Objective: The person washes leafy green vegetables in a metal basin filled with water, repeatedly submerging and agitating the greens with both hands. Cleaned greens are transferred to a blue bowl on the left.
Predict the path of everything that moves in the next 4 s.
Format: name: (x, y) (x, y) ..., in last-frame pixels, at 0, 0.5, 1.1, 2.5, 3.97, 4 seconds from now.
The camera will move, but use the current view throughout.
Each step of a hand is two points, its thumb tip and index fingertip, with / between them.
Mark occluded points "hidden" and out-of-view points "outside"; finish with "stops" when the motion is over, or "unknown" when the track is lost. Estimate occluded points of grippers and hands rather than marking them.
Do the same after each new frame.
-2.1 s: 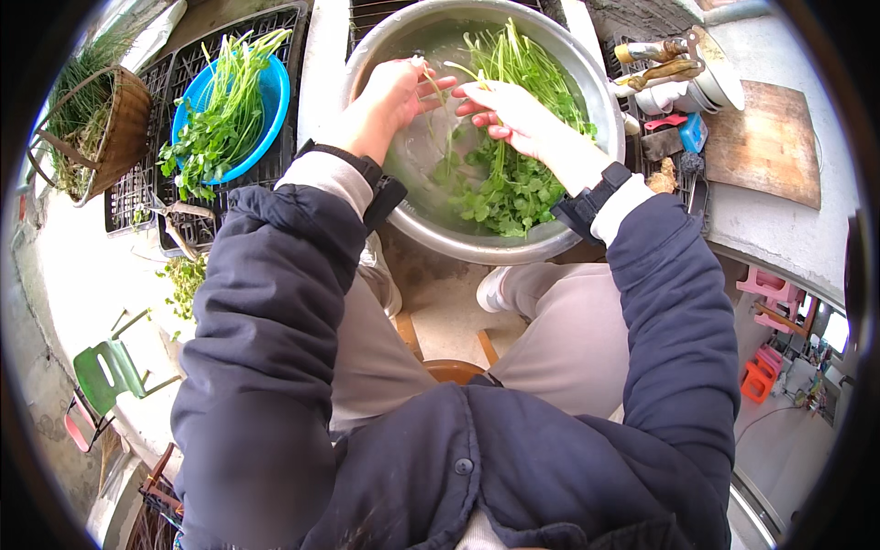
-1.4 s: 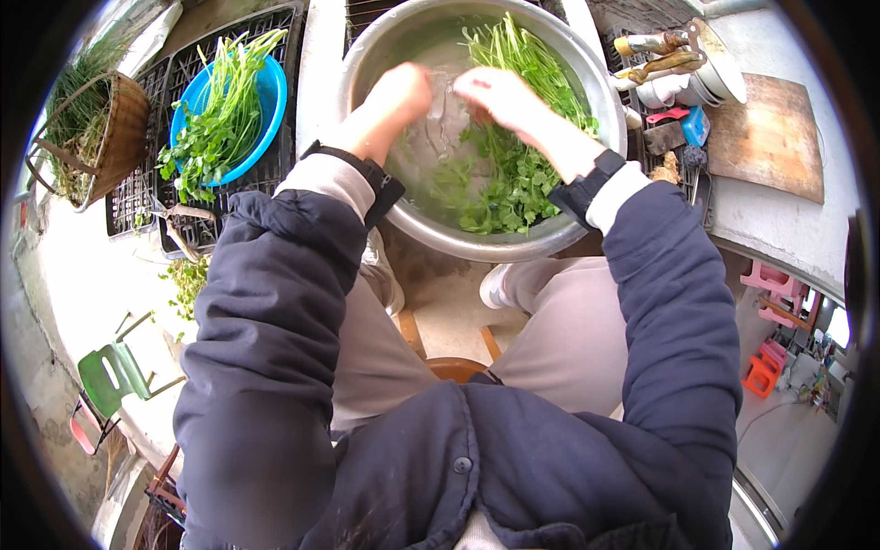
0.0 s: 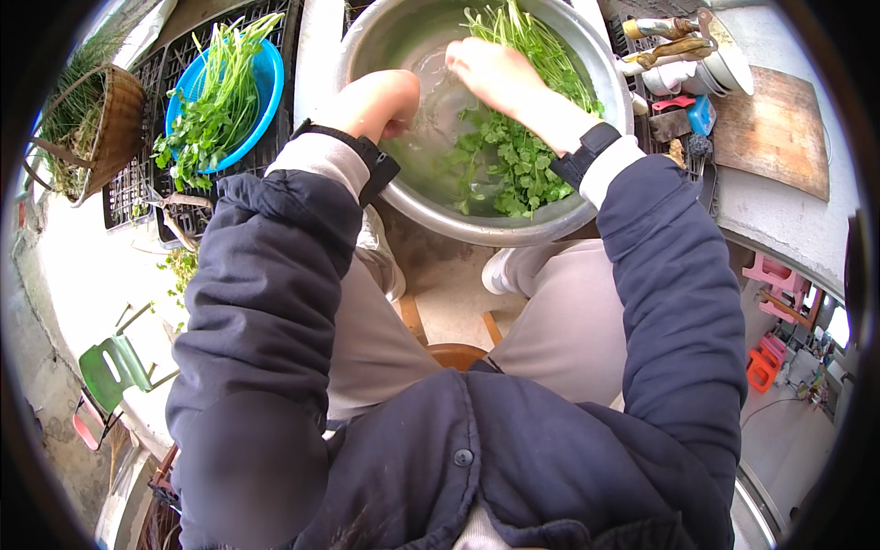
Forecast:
small bunch of leafy green stalks: (465, 137) (484, 56) (467, 47) (209, 101) hidden hidden
left hand: (400, 125)/(396, 116) (488, 14)/outside (463, 71)/(453, 23) (374, 16)/(367, 4) (456, 103)/(439, 94) (463, 101)/(446, 88)
right hand: (457, 66)/(454, 61) outside (473, 6)/(474, 4) (496, 100)/(513, 88) (508, 60)/(510, 55) (503, 60)/(506, 52)

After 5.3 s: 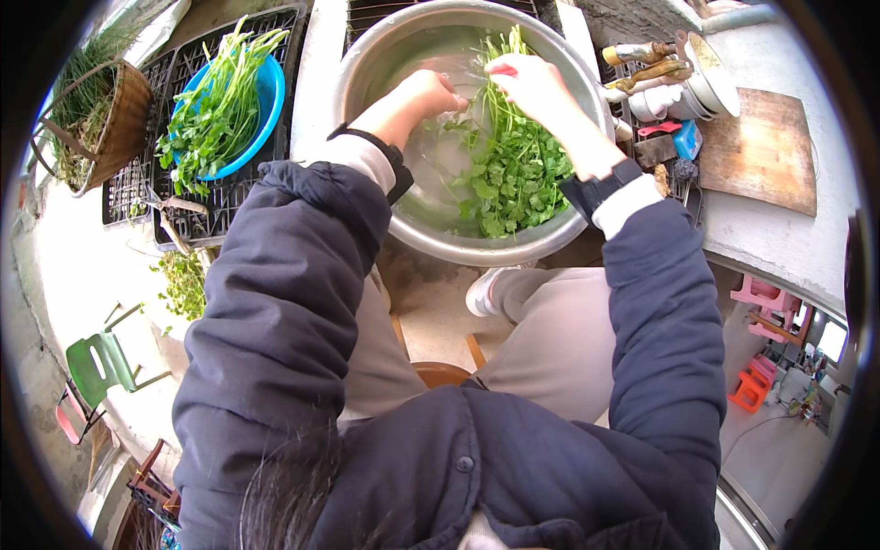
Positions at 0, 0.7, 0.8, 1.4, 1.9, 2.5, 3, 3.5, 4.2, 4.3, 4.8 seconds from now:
small bunch of leafy green stalks: (465, 131) (458, 139) (460, 139) (437, 199) (433, 198) (447, 182) (453, 169) (470, 140) (447, 118) (444, 98) (404, 88)
left hand: (462, 114)/(450, 102) (439, 95)/(432, 91) (447, 94)/(439, 93) (409, 150)/(403, 152) (399, 144)/(394, 150) (413, 127)/(408, 131) (433, 102)/(428, 105) (444, 90)/(446, 93) (448, 48)/(435, 56) (439, 16)/(435, 19) (427, 21)/(421, 39)
right hand: (494, 83)/(490, 74) (493, 88)/(485, 76) (463, 82)/(459, 75) (476, 97)/(471, 98) (468, 85)/(460, 92) outside (438, 125)/(433, 121) (466, 100)/(454, 98) (447, 97)/(438, 86) (447, 116)/(440, 106) (521, 173)/(490, 147)

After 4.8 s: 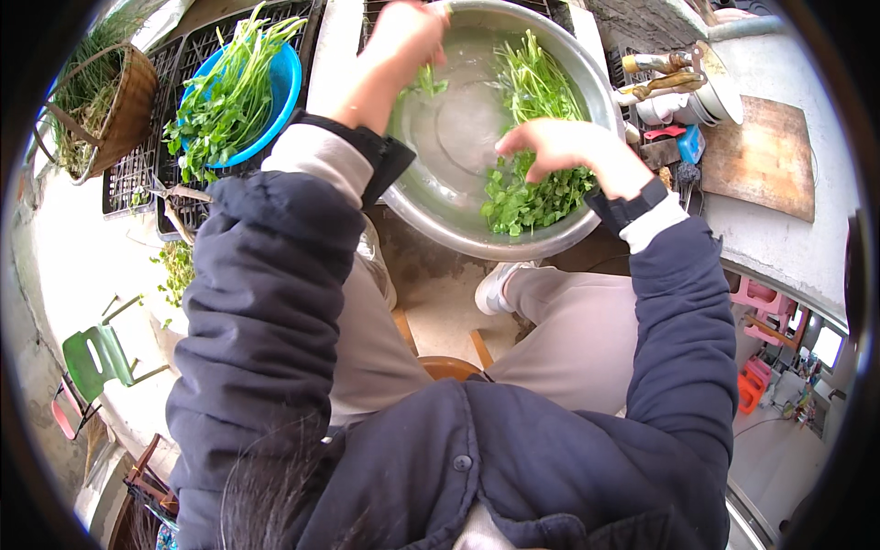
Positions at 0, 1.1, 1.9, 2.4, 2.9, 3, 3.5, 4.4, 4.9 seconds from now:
small bunch of leafy green stalks: (424, 82) (408, 73) (459, 96) (455, 91) (467, 151) (473, 148) (469, 161) (456, 160) (457, 132)
left hand: (450, 18)/(442, 35) (496, 98)/(486, 97) (438, 91)/(436, 73) (454, 53)/(448, 49) (451, 108)/(441, 100) (469, 88)/(460, 82) (441, 129)/(437, 125) (460, 105)/(452, 98) (436, 137)/(434, 125)
right hand: (534, 171)/(504, 145) (494, 82)/(496, 78) unknown

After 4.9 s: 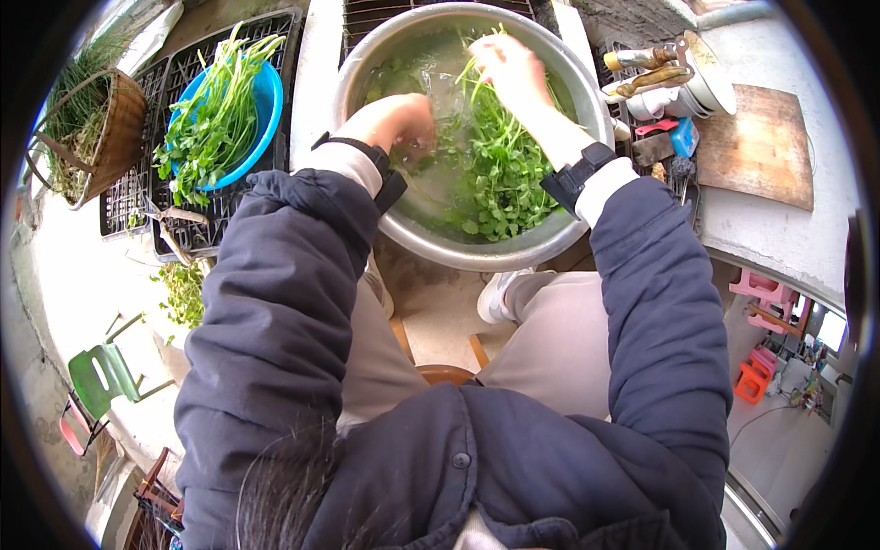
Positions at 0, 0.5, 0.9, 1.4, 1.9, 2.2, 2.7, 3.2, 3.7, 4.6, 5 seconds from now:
small bunch of leafy green stalks: (443, 140) (455, 91) (439, 136) (472, 65) (491, 76) (519, 50) (238, 82) (223, 108) (223, 108) hidden hidden
small bunch of leafy green stalks: hidden hidden hidden hidden hidden hidden hidden hidden (464, 149) (454, 143) (460, 68)
left hand: (422, 147)/(420, 135) (427, 6)/(411, 19) (433, 96)/(400, 97) (466, 25)/(453, 5) (529, 17)/outside (562, 86)/(535, 18) outside (361, 45)/(343, 34) (431, 99)/(428, 95) (417, 114)/(415, 113) outside
right hand: (471, 61)/(469, 56) outside (466, 127)/(461, 122) (507, 10)/(501, 6) outside outside (512, 13)/outside (428, 124)/(441, 107) (430, 94)/(434, 92) (446, 117)/(437, 107) (481, 14)/(470, 13)

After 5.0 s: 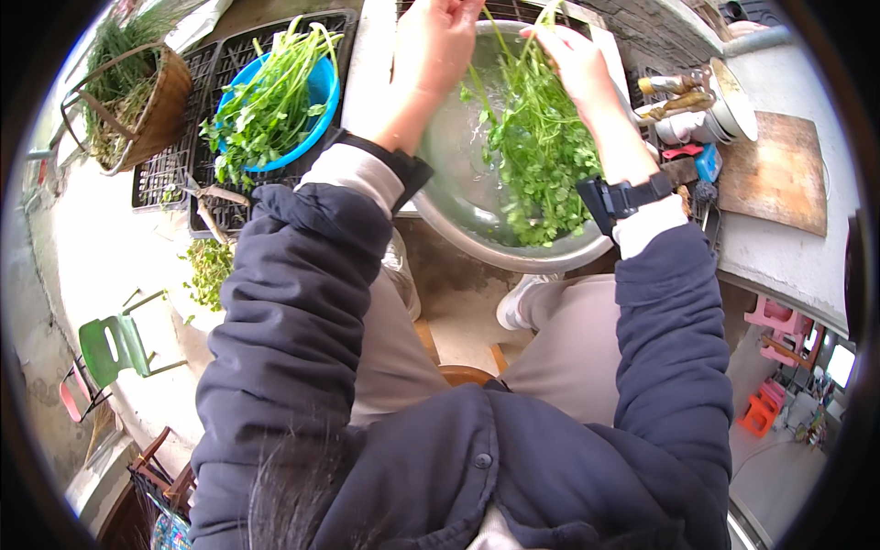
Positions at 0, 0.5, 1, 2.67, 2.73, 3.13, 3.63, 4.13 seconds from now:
small bunch of leafy green stalks: (509, 82) (484, 138) (494, 117) (527, 107) (527, 106) (494, 108) (460, 122) (429, 104)
left hand: (473, 9)/(468, 10) (444, 157)/(445, 156) (464, 99)/(459, 88) (549, 3)/(558, 17) (541, 2)/(554, 17) outside/(484, 14) outside/(452, 30) outside
right hand: (531, 34)/(520, 32) (490, 114)/(505, 124) (528, 91)/(531, 95) (521, 47)/(526, 54) (526, 54)/(533, 60) (531, 57)/(526, 39) (560, 97)/(560, 110) (532, 69)/(529, 61)

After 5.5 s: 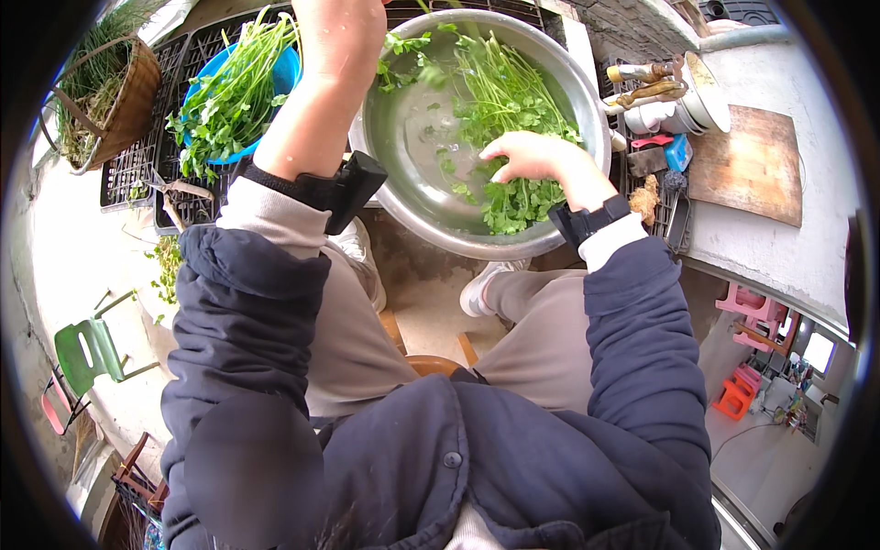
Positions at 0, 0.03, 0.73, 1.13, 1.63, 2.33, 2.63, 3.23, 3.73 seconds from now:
small bunch of leafy green stalks: (410, 55) (412, 56) (407, 107) (406, 116) (403, 103) (399, 99) (393, 103) (395, 105) (391, 124)
left hand: outside outside (477, 31)/(473, 19) (474, 60)/(465, 38) (450, 20)/(440, 37) outside/(438, 11) outside/(431, 12) outside/(433, 18) (445, 46)/(425, 49)
right hand: (495, 164)/(485, 152) (499, 169)/(487, 156) (497, 114)/(507, 114) (492, 94)/(501, 92) (440, 158)/(462, 161) (468, 135)/(468, 118) (503, 131)/(497, 99) (455, 98)/(465, 96) (454, 92)/(449, 83)

